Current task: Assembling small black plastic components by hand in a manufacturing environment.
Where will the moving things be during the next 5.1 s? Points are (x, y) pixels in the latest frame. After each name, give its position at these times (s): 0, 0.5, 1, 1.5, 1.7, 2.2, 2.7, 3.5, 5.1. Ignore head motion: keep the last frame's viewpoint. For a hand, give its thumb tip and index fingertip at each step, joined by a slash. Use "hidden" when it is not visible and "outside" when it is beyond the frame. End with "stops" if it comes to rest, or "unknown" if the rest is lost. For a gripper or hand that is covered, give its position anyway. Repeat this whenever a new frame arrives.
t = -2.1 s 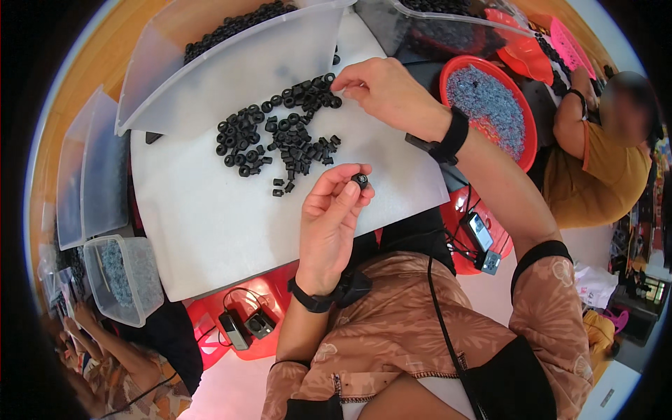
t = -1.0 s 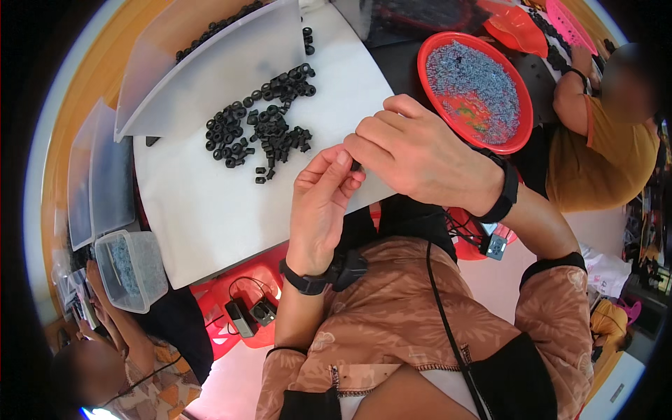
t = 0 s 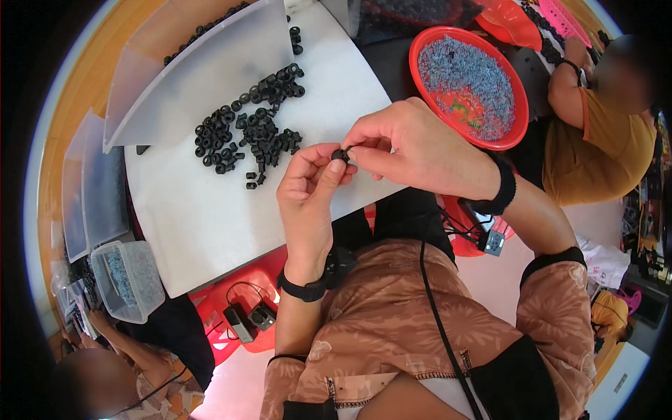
black plastic ring housing: (339, 156) (348, 160) (334, 150) (351, 152) (352, 151) (359, 158) (365, 152) hidden hidden
left hand: (337, 160)/(334, 144) (352, 162)/(348, 152) (334, 155)/(330, 145) (346, 158)/(345, 145) (352, 154)/(352, 142) (342, 155)/(353, 143) (351, 155)/(361, 140) (349, 156)/(364, 143) (371, 147)/(374, 131)
right hand: (363, 156)/(360, 152) (365, 161)/(365, 159) (351, 161)/(345, 137) (362, 163)/(355, 133) (371, 162)/(353, 132) (366, 167)/(356, 136) (374, 162)/(367, 129) (373, 165)/(368, 134) (386, 154)/(381, 122)

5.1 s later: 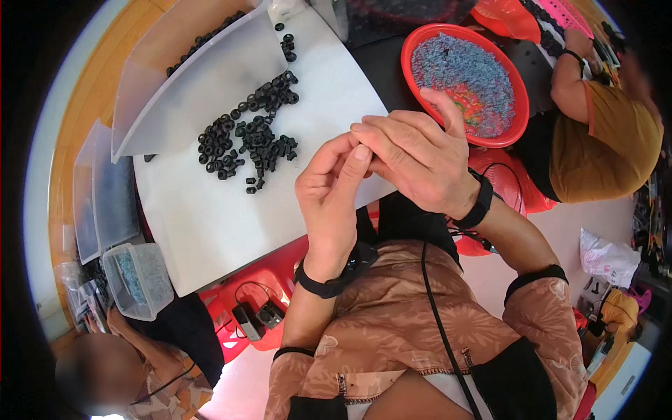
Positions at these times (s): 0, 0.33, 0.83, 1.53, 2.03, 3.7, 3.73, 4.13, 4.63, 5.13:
black plastic ring housing: hidden (350, 145) (352, 171) (355, 165) hidden hidden hidden hidden hidden hidden
black plastic ring housing: hidden hidden hidden hidden hidden (350, 147) (350, 147) (364, 144) (374, 150) (354, 170)
small metal spring: hidden hidden hidden hidden hidden hidden hidden hidden (387, 150) (357, 172)
left hand: (359, 150)/(364, 134) (346, 148)/(351, 134) (363, 170)/(363, 154) (349, 170)/(350, 150) (294, 163)/(304, 152) (343, 151)/(346, 132) (343, 152)/(346, 132) (353, 147)/(357, 130) (369, 155)/(365, 137) (341, 180)/(347, 151)
right hand: (376, 156)/(367, 126) (368, 163)/(375, 126) (359, 152)/(358, 192) (355, 147)/(381, 182) (294, 96)/(314, 149) (472, 86)/(470, 84) (470, 86)/(468, 84) (467, 92)/(471, 87) (400, 148)/(379, 128) (454, 179)/(466, 213)

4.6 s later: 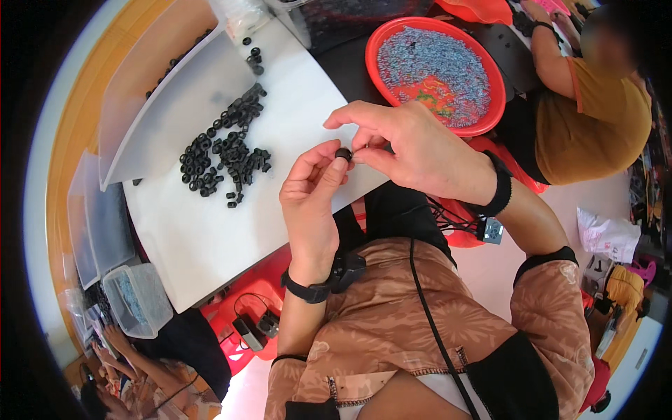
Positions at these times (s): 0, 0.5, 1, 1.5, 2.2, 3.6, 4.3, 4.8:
black plastic ring housing: (343, 155) (325, 178) (280, 184) (276, 197) (264, 199) (296, 188) (293, 174) (299, 180)
small metal spring: (353, 154) (328, 178) (280, 184) (278, 197) (266, 198) hidden (294, 172) hidden
small black plastic plunger: hidden hidden hidden hidden (251, 114) (280, 177) (295, 167) (288, 175)
left hand: (339, 161)/(334, 143) (313, 188)/(316, 159) (274, 193)/(275, 166) (264, 209)/(267, 178) (257, 211)/(254, 187) (279, 185)/(288, 175) (289, 184)/(287, 164) (279, 178)/(292, 166)
right hand: (366, 151)/(343, 133) (402, 179)/(425, 211) (479, 256)/(479, 275) (359, 170)/(389, 200) (261, 114)/(253, 114) (294, 174)/(279, 167) (305, 164)/(305, 164) (312, 161)/(285, 159)

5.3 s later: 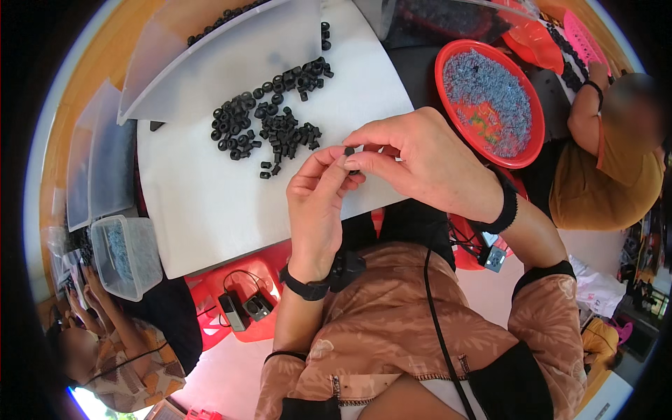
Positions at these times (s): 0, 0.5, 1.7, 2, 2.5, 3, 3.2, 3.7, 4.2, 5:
black plastic ring housing: (353, 170) (357, 160) (357, 155) (358, 156) (355, 156) (359, 156) (358, 153) (376, 155) (383, 157) (395, 161)
small black plastic plunger: (349, 151) (354, 143) (364, 149) (365, 150) (365, 149) (367, 149) (360, 147) hidden hidden hidden
left hand: (339, 157)/(347, 147) (348, 153)/(349, 147) (356, 160)/(353, 146) (359, 161)/(358, 148) (357, 158)/(354, 148) (363, 159)/(359, 148) (356, 156)/(354, 147) (373, 159)/(371, 150) (383, 159)/(392, 154) (392, 171)/(399, 155)
right hand: (362, 161)/(363, 155) (366, 151)/(373, 146) (375, 150)/(370, 151) (377, 153)/(375, 153) (373, 161)/(375, 154) (376, 162)/(384, 156) (375, 171)/(372, 154) (390, 165)/(385, 139) (396, 177)/(400, 144) (406, 180)/(405, 138)

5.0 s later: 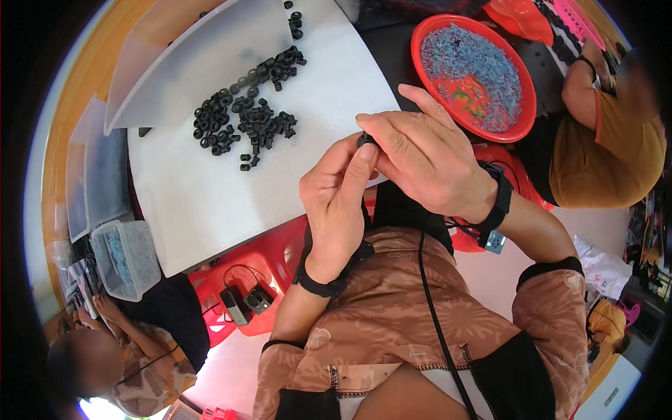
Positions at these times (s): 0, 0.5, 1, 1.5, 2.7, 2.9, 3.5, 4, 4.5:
black plastic ring housing: (365, 141) (380, 138) (390, 138) hidden (422, 141) hidden hidden hidden hidden
small black plastic plunger: hidden (380, 130) hidden hidden (421, 133) hidden hidden hidden hidden
left hand: (363, 151)/(372, 135) (375, 145)/(383, 138) (388, 143)/(397, 137) (387, 150)/(404, 159) (400, 157)/(401, 140) (420, 151)/(425, 133) (416, 144)/(426, 129) (417, 138)/(427, 128) (414, 141)/(420, 129)
right hand: (379, 159)/(369, 115) (388, 155)/(382, 121) (401, 152)/(397, 120) (394, 168)/(395, 129) (421, 149)/(415, 136) (431, 144)/(419, 143) (429, 138)/(417, 138) (432, 135)/(417, 131) (424, 138)/(412, 131)

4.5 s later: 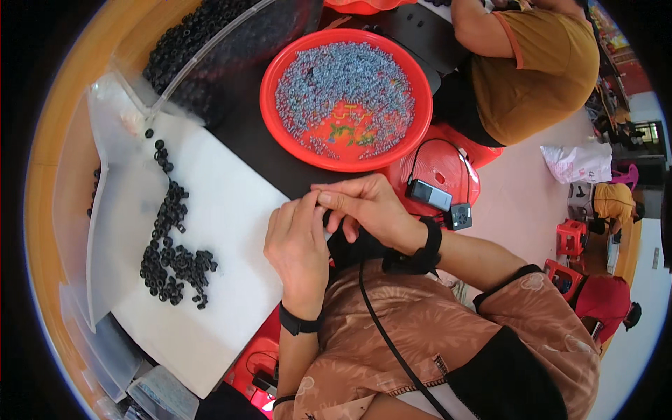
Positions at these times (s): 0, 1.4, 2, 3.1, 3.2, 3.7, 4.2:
left hand: (316, 208)/(315, 195) (307, 196)/(308, 187) (308, 198)/(304, 187) (320, 203)/(321, 194) (326, 202)/(326, 190) (321, 203)/(323, 190) (318, 199)/(319, 192)
right hand: (324, 198)/(312, 193) (312, 194)/(309, 200) (310, 193)/(303, 196) (323, 190)/(319, 201) (332, 186)/(325, 194) (331, 189)/(325, 192) (324, 192)/(323, 198)

